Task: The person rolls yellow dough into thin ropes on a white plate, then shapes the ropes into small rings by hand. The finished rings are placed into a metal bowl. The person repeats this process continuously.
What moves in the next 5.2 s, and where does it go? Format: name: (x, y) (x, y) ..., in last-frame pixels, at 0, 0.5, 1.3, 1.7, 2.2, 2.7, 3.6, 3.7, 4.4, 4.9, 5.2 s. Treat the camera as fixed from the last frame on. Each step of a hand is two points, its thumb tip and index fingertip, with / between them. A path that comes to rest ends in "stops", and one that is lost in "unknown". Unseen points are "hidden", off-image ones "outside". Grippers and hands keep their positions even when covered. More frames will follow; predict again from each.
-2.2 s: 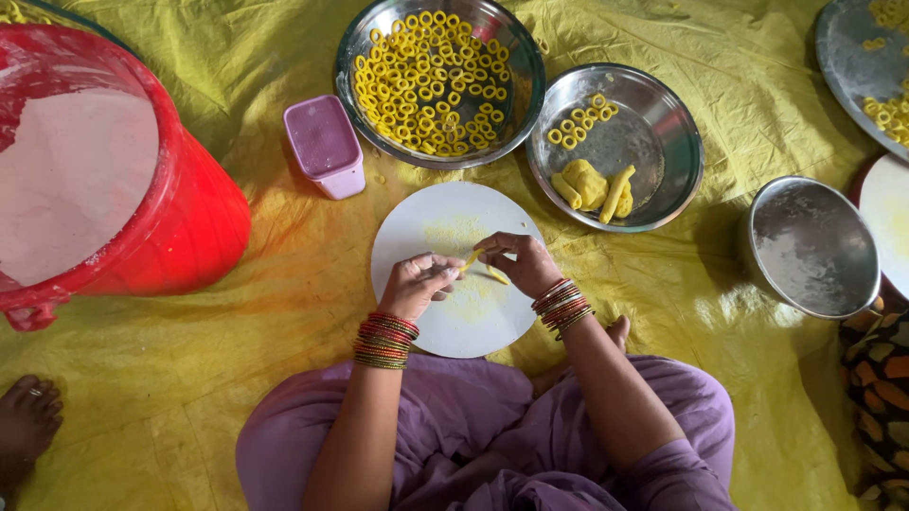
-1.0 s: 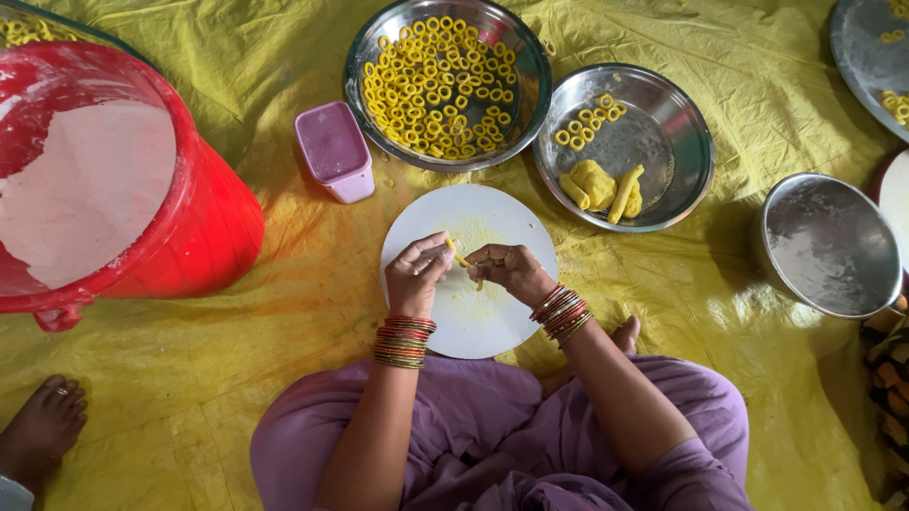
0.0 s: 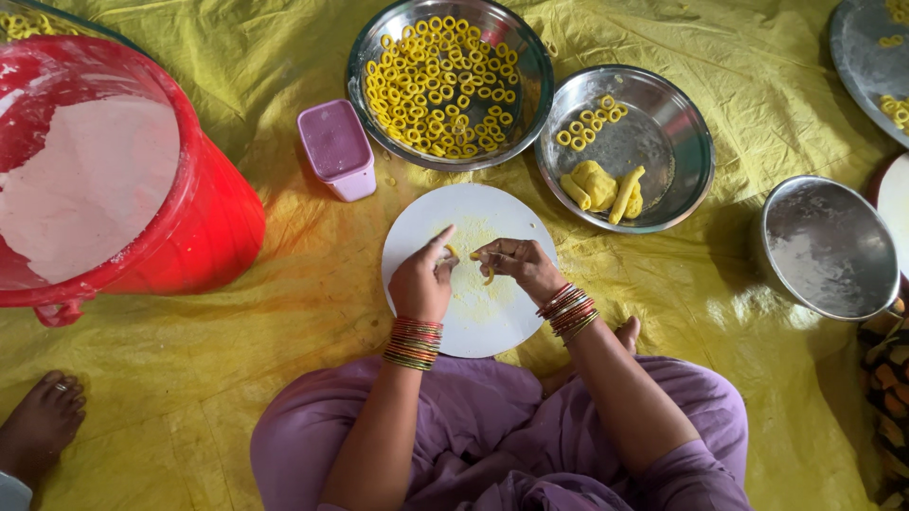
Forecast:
thin yellow dough rope: (487, 275) (464, 302) (476, 306) stops
small yellow dough ring: (452, 251) (448, 247) (468, 259) (490, 252) (625, 130) (621, 127) (613, 122) stops
left hand: (447, 261)/(451, 225) (452, 254)/(434, 226) (456, 254)/(459, 232) (459, 257)/(457, 242) (434, 257)/(435, 235) (439, 261)/(435, 234) (438, 256)/(437, 232) (437, 255)/(437, 234) (457, 265)/(480, 255) (457, 284)/(460, 290) (462, 312)/(461, 305)
right hand: (486, 257)/(477, 258) (464, 298)/(463, 285) (485, 253)/(472, 255) (508, 243)/(497, 244) (631, 125)/(631, 124) (638, 110)/(629, 109) (642, 111)/(632, 102) (641, 107)/(631, 98) (502, 317)/(505, 295) (494, 322)/(490, 298) (482, 314)/(484, 300)

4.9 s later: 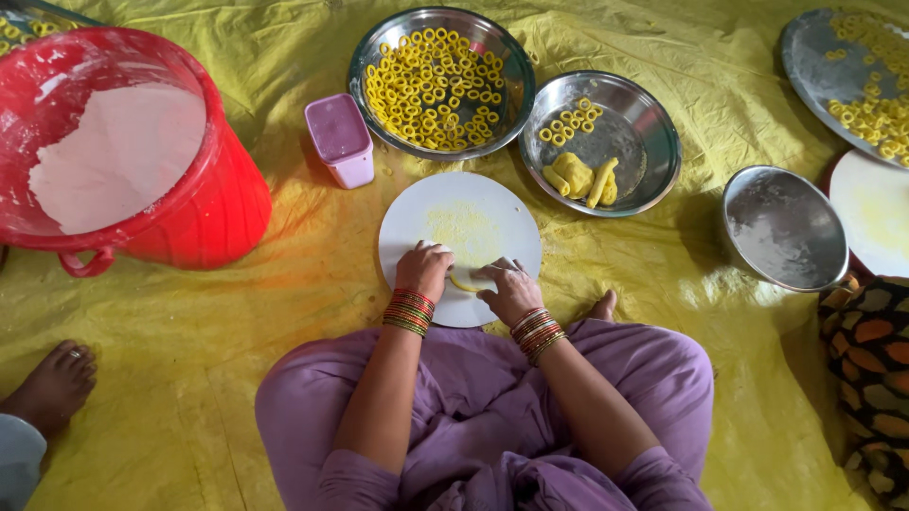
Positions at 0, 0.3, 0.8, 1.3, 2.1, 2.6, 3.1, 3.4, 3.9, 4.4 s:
thin yellow dough rope: (462, 285) (463, 280) (453, 252) (461, 255) (468, 261) (479, 273) hidden hidden hidden hidden
small yellow dough ring: hidden hidden hidden hidden hidden (451, 248) (468, 261) stops
left hand: (445, 261)/(447, 266) (450, 280)/(449, 275) (439, 259)/(442, 247) (462, 252)/(461, 228) (460, 263)/(474, 228) (450, 249)/(429, 222) (466, 267)/(455, 234) (460, 262)/(456, 235) (452, 258)/(451, 246) (465, 267)/(456, 245)
right hand: (479, 297)/(475, 274) (468, 288)/(470, 277) (478, 269)/(468, 262) (480, 269)/(469, 266) (484, 267)/(474, 265) (481, 271)/(484, 266) (480, 252)/(465, 260) (484, 249)/(471, 260) (482, 253)/(473, 255) (482, 262)/(473, 254)

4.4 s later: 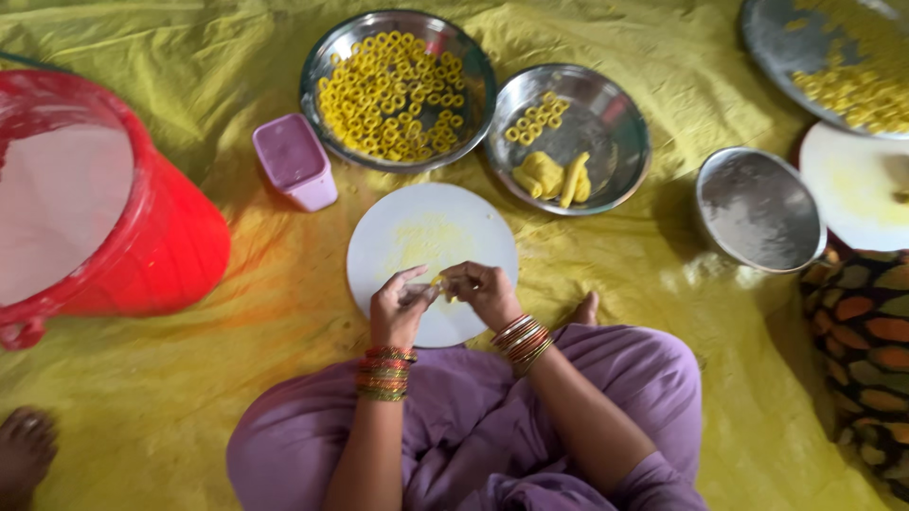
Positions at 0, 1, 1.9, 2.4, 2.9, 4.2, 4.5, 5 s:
thin yellow dough rope: hidden (458, 284) (458, 284) (465, 278) (464, 283) (406, 245) (427, 268) (456, 300)
small yellow dough ring: (439, 282) (560, 124) hidden hidden hidden hidden hidden hidden
thick yellow dough log: (527, 182) (527, 182) (527, 182) (527, 182) (527, 182) (441, 265) (450, 274) (464, 310)
left hand: (436, 290)/(425, 267) (438, 275)/(430, 257) (432, 261)/(427, 248) (475, 288)/(456, 278) (464, 290)/(460, 286) (406, 249)/(403, 239) (436, 278)/(436, 267) (425, 289)/(435, 273)
right hand: (454, 282)/(444, 274) (569, 118)/(570, 117) (554, 91)/(544, 78) (506, 216)/(505, 208) (569, 193)/(585, 199) (455, 249)/(454, 241) (463, 245)/(465, 234) (458, 302)/(433, 263)

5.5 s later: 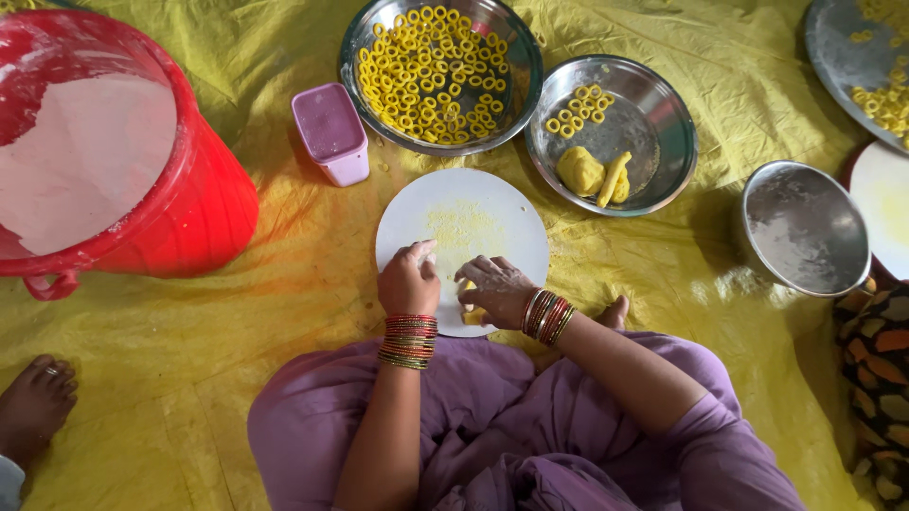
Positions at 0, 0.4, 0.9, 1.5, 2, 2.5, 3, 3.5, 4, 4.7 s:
thick yellow dough log: (470, 302) (474, 268) (483, 279) (473, 281) (466, 283) (490, 289) (485, 297) (474, 298) (483, 286) (476, 277)
left hand: (427, 259)/(430, 241) (312, 283)/(311, 255) (387, 253)/(384, 235) (402, 271)/(374, 229) (403, 267)/(381, 235) (371, 273)/(370, 246) outside outside outside (413, 316)/(403, 289)
right hand: (484, 324)/(462, 302) (474, 282)/(468, 268) (440, 327)/(463, 272) (404, 200)/(446, 150) (459, 299)/(468, 256) (504, 303)/(497, 286) (519, 325)/(492, 288) (484, 300)/(472, 290) (499, 302)/(490, 287) (489, 292)/(486, 283)

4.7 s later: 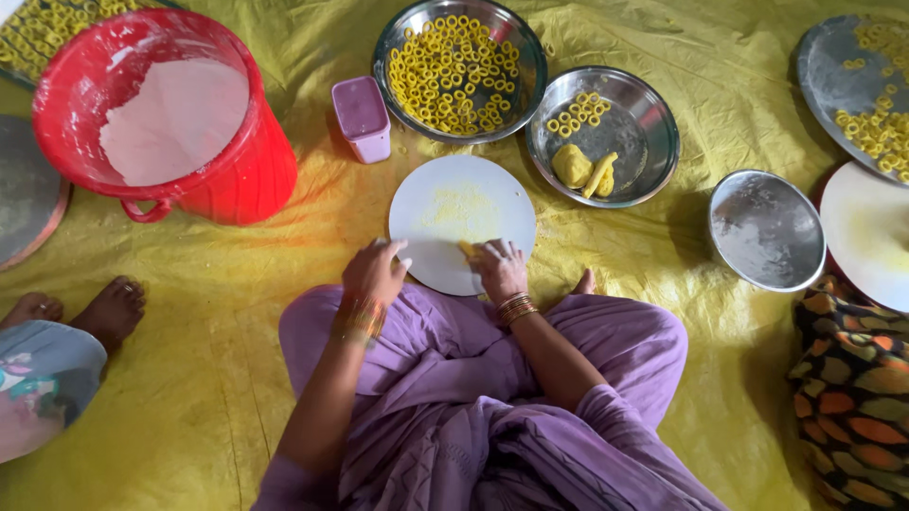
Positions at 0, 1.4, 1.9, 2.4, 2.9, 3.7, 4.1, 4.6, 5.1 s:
thick yellow dough log: (470, 250) (484, 231) (492, 235) (493, 205) (493, 200) (492, 191) (465, 220) (460, 216) (460, 243)
left hand: (408, 263)/(402, 241) (435, 251)/(408, 205) (419, 227)/(404, 204) (415, 217)/(400, 195) (416, 205)/(404, 188) (413, 193)/(402, 179) (414, 190)/(403, 174) (417, 192)/(414, 179) (451, 246)/(462, 231)
right hand: (479, 261)/(477, 254) (486, 242)/(487, 224) (494, 240)/(491, 228) (491, 180)/(531, 158) (487, 195)/(525, 167) (496, 157)/(540, 131) (451, 233)/(476, 195) (448, 224)/(486, 195) (464, 255)/(466, 237)

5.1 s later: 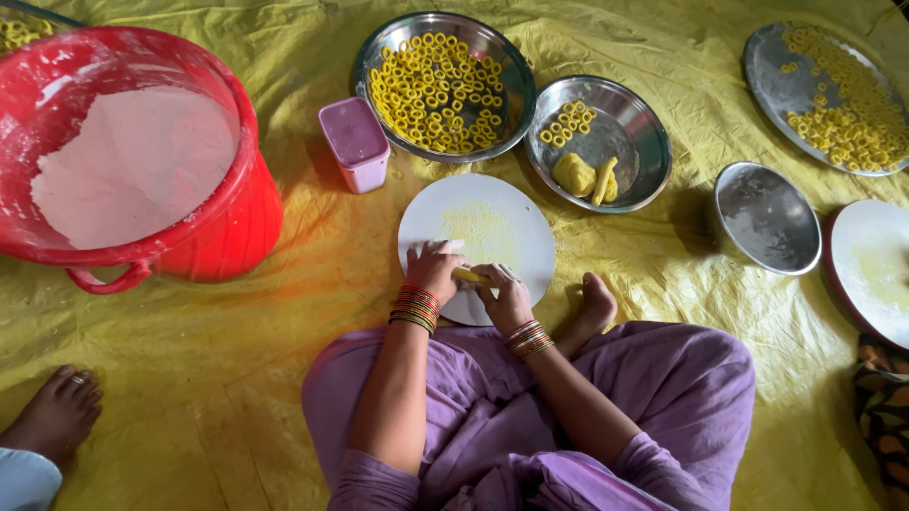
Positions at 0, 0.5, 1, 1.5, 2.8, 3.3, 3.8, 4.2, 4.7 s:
thick yellow dough log: (470, 275) (464, 251) (463, 259) (499, 269) hidden (497, 275) (499, 274) (501, 213) (493, 281)
short yellow dough piece: hidden (493, 266) (469, 253) (590, 174) stops
left hand: (458, 279)/(467, 262) (456, 249)/(457, 244) (460, 257)/(466, 237) (433, 220)/(430, 208) (416, 255)/(395, 239) stops
right hand: (476, 288)/(475, 268) (494, 272)/(496, 261) (469, 272)/(471, 244) (583, 189)/(583, 175) (485, 189)/(531, 164) (436, 287)/(473, 243) (437, 281)/(475, 239) (503, 196)/(553, 175) (426, 267)/(456, 225)

